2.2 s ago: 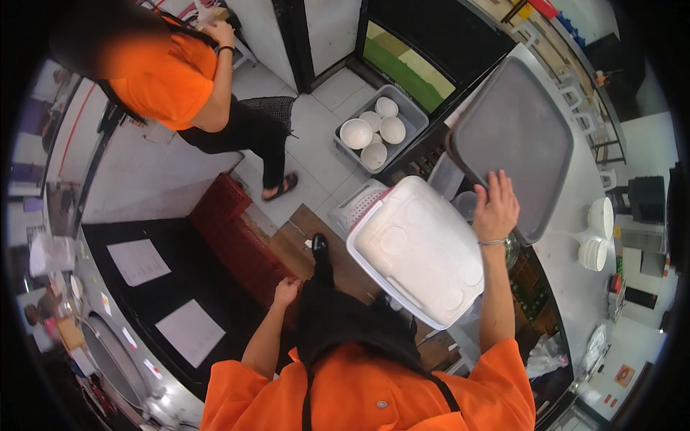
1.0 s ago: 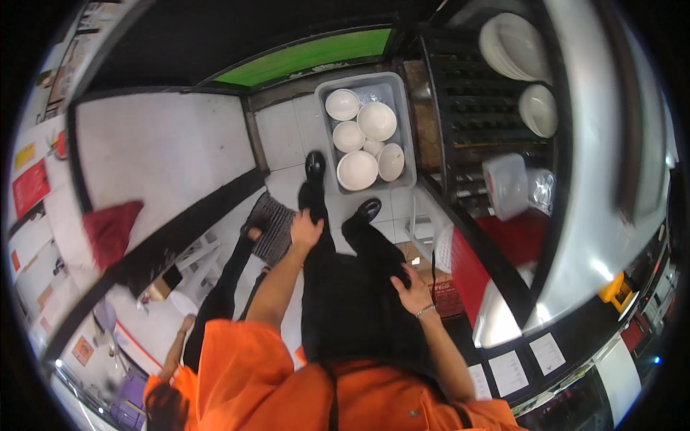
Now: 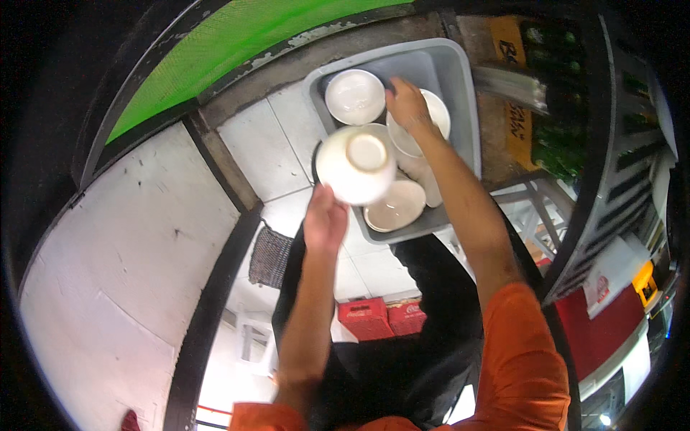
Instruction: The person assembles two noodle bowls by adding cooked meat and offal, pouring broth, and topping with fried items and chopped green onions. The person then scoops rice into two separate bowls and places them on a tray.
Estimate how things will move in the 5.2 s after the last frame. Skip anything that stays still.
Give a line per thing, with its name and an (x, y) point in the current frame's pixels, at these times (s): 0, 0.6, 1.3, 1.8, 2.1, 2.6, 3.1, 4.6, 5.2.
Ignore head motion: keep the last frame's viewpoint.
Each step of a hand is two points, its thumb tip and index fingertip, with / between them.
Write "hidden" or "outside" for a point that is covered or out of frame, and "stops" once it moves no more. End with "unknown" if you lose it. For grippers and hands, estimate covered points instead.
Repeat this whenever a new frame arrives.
white bowl: (356, 165) (351, 215) hidden hidden hidden hidden hidden hidden hidden
white bowl: (423, 122) (390, 118) outside hidden hidden hidden hidden hidden hidden
white cooler lid: (590, 389) (590, 389) (590, 389) (590, 389) (590, 389) (590, 389) (595, 379) (606, 384) (636, 368)
pink rice scoop: hidden hidden hidden hidden hidden hidden hidden (589, 410) (588, 396)
left hand: (328, 185)/(333, 171) (313, 244)/(325, 217) unknown
right hand: (393, 93)/(395, 86) (377, 91)/(381, 89) outside unknown

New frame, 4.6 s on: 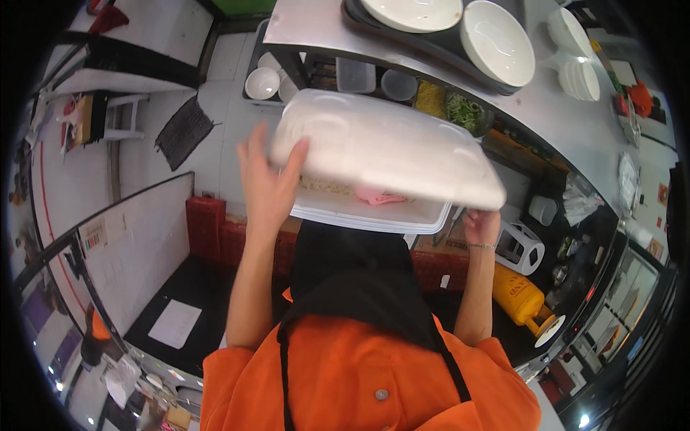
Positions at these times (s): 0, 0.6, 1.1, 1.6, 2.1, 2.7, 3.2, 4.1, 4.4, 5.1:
white cooler lid: (388, 149) (404, 81) (404, 81) (404, 81) (404, 81) (404, 81) (404, 81) (404, 81) (404, 81) (416, 86)
pink rice scoop: (377, 197) (364, 175) (364, 184) (333, 195) (463, 187) (422, 172) (339, 177) (417, 139) outside (364, 195)
left hand: (303, 146)/(270, 137) (286, 187)/(272, 180) (294, 204)/(289, 201) (295, 204)/(290, 203) (289, 204)/(287, 205) (294, 205)/(290, 207) (297, 204)/(292, 203) (292, 204)/(290, 204) (285, 186)/(267, 188) (325, 29)/(310, 20)
right hand: (484, 191)/(468, 183) (388, 195)/(389, 187) (393, 182)/(398, 200) (360, 195)/(379, 203) (475, 164)/(491, 192) (463, 174)/(465, 180) (356, 176)/(367, 188) (449, 123)/(464, 150) (479, 22)/(472, 16) (372, 199)/(384, 206)

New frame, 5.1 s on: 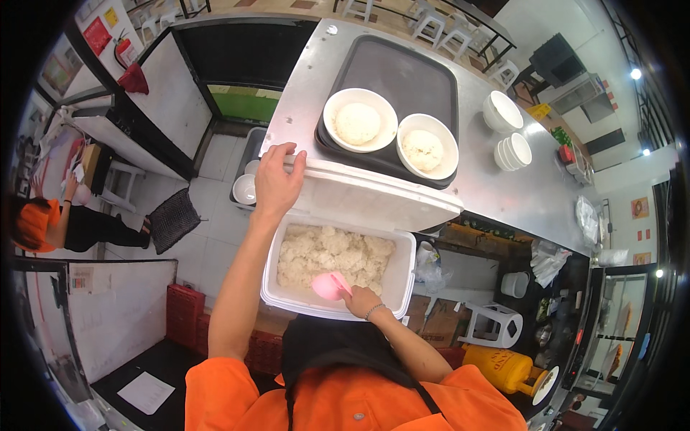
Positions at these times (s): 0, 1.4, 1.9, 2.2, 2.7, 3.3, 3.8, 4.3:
white bowl: (360, 120) (307, 163) (369, 293) (451, 319) (493, 301) (508, 283) (506, 286) (503, 286)
pink rice scoop: (332, 286) (348, 278) (357, 287) stops
left hand: (302, 154)/(292, 146) (271, 196)/(279, 167) (333, 305)/(337, 280) (429, 323)/(428, 308) (493, 283)/(484, 286) (507, 270)/(495, 273) stops
right hand: (341, 291)/(352, 298) (348, 287)/(351, 277) (333, 358)/(330, 354) (397, 383)/(390, 383) (443, 368)/(436, 370) (503, 301)/(504, 294) (497, 302)/(497, 292) (495, 302)/(495, 291)

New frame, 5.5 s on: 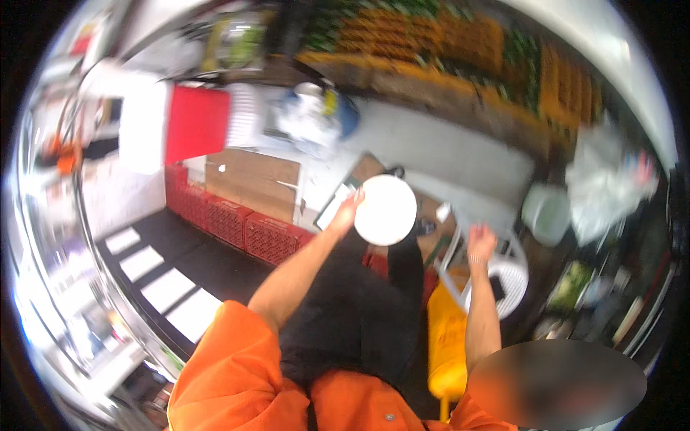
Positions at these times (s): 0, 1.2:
white bowl: (385, 210) (178, 273)
left hand: (364, 191)/(369, 191) (171, 287)/(179, 278)
right hand: (477, 227)/(487, 233) (126, 10)/(135, 4)

